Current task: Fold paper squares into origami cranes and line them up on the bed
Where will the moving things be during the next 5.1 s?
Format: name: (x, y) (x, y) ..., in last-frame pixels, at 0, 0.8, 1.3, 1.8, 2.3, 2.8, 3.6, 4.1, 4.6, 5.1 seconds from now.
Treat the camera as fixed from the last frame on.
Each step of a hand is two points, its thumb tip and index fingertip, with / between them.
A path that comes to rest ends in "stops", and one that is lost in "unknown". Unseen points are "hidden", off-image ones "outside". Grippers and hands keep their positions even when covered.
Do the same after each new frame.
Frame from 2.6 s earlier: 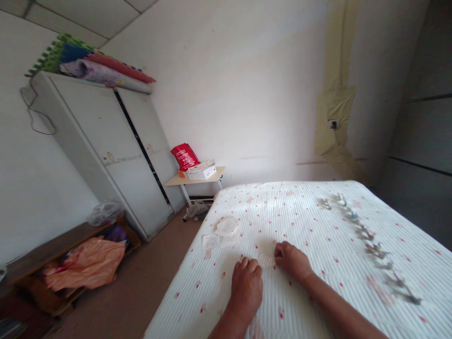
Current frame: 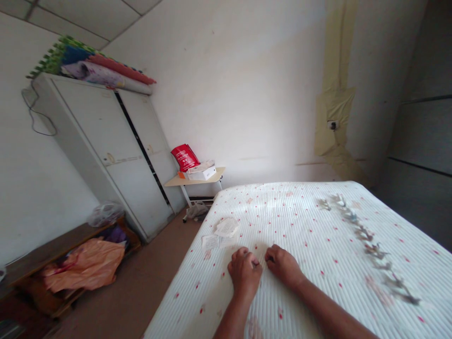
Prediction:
small white paper square: (260, 254) (260, 255) (260, 255) (259, 256) (260, 255) (263, 259) (261, 262) (262, 265) (262, 262) (259, 260)
left hand: (256, 265)/(257, 265) (251, 272)/(255, 268) (248, 275)/(254, 269) (253, 266)/(255, 268) (255, 270)/(254, 269) (251, 273)/(256, 260) (257, 269)/(262, 262) (250, 274)/(260, 265) (253, 271)/(260, 271) (251, 264)/(252, 271)
right hand: (271, 259)/(267, 262) (272, 259)/(268, 263) (272, 260)/(268, 263) (270, 259)/(268, 262) (272, 262)/(269, 263) (277, 260)/(270, 255) (273, 262)/(269, 263) (271, 262)/(267, 267) (272, 266)/(272, 271) (266, 255)/(268, 261)

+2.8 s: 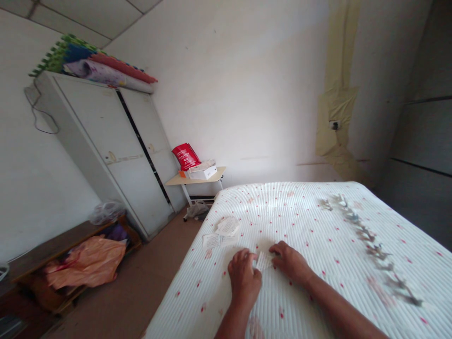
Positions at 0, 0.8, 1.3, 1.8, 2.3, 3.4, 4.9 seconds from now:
small white paper square: (263, 259) (262, 261) (262, 264) (262, 262) (260, 260) (259, 260) (272, 254)
left hand: (251, 272)/(256, 259) (257, 268)/(262, 262) (251, 274)/(260, 265) (253, 271)/(261, 271) (251, 264)/(253, 270) (249, 264)/(250, 266) (266, 263)/(271, 267)
right hand: (277, 260)/(270, 255) (273, 262)/(269, 263) (271, 261)/(267, 266) (273, 265)/(272, 271) (267, 254)/(269, 261) (266, 255)/(267, 255) (280, 254)/(281, 257)

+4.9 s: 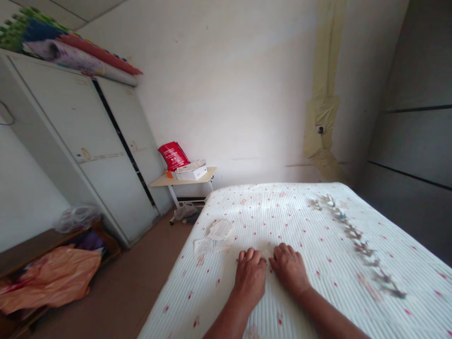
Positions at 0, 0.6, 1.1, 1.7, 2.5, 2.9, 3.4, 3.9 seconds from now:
left hand: (261, 266)/(265, 270) (261, 267)/(266, 271) (262, 269)/(265, 267) (262, 270)/(266, 265) (262, 270)/(265, 266) (260, 262)/(259, 266) (258, 262)/(257, 261) (252, 260)/(255, 260)
right hand: (274, 256)/(275, 258) (271, 259)/(275, 259) (278, 261)/(276, 260) (282, 262)/(278, 260) (280, 257)/(275, 258) (274, 263)/(269, 267) stops

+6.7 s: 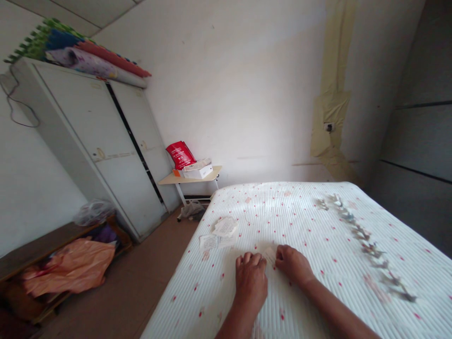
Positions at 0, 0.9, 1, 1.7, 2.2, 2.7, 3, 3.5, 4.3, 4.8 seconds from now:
left hand: (262, 271)/(269, 266) (263, 262)/(262, 250) (263, 261)/(263, 252) (263, 261)/(263, 252) (259, 261)/(264, 252) (258, 264)/(264, 264) (258, 263)/(264, 264) (260, 261)/(265, 254) (261, 257)/(257, 241) (255, 263)/(259, 247)
right hand: (282, 260)/(280, 262) (275, 261)/(269, 248) (274, 260)/(269, 248) (277, 261)/(267, 246) (275, 259)/(271, 259) (273, 263)/(271, 264) (273, 262)/(269, 263) (273, 258)/(268, 260) (271, 257)/(268, 249) (276, 269)/(267, 261)

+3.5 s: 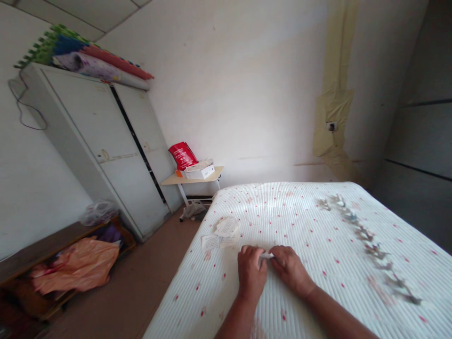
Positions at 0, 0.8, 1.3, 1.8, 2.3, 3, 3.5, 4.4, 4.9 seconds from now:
left hand: (262, 261)/(266, 254) (263, 257)/(258, 241) (256, 263)/(260, 247) (262, 269)/(268, 265) (256, 255)/(258, 247) (257, 255)/(259, 249) (258, 255)/(260, 250) (259, 254)/(260, 254) (259, 256)/(261, 259)
right hand: (275, 259)/(270, 260) (272, 258)/(269, 250) (277, 270)/(269, 262) (277, 266)/(272, 266) (275, 249)/(275, 255) (275, 249)/(275, 253) (276, 252)/(270, 246) (276, 253)/(272, 254) (271, 250)/(273, 258)

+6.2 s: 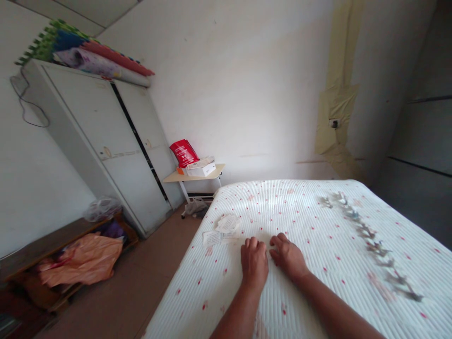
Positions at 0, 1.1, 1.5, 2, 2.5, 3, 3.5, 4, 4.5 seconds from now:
left hand: (263, 251)/(265, 251) (262, 257)/(266, 258) (260, 255)/(264, 258) (260, 254)/(263, 255) (258, 255)/(263, 255) (254, 258)/(264, 255) (260, 255)/(264, 255) (254, 257)/(264, 255) (256, 259)/(264, 253)
right hand: (275, 248)/(272, 247) (275, 253)/(272, 251) (274, 253)/(273, 250) (275, 254)/(273, 250) (282, 256)/(275, 251) (284, 255)/(274, 250) (275, 255)/(274, 251) (283, 255)/(275, 250) (280, 254)/(272, 242)

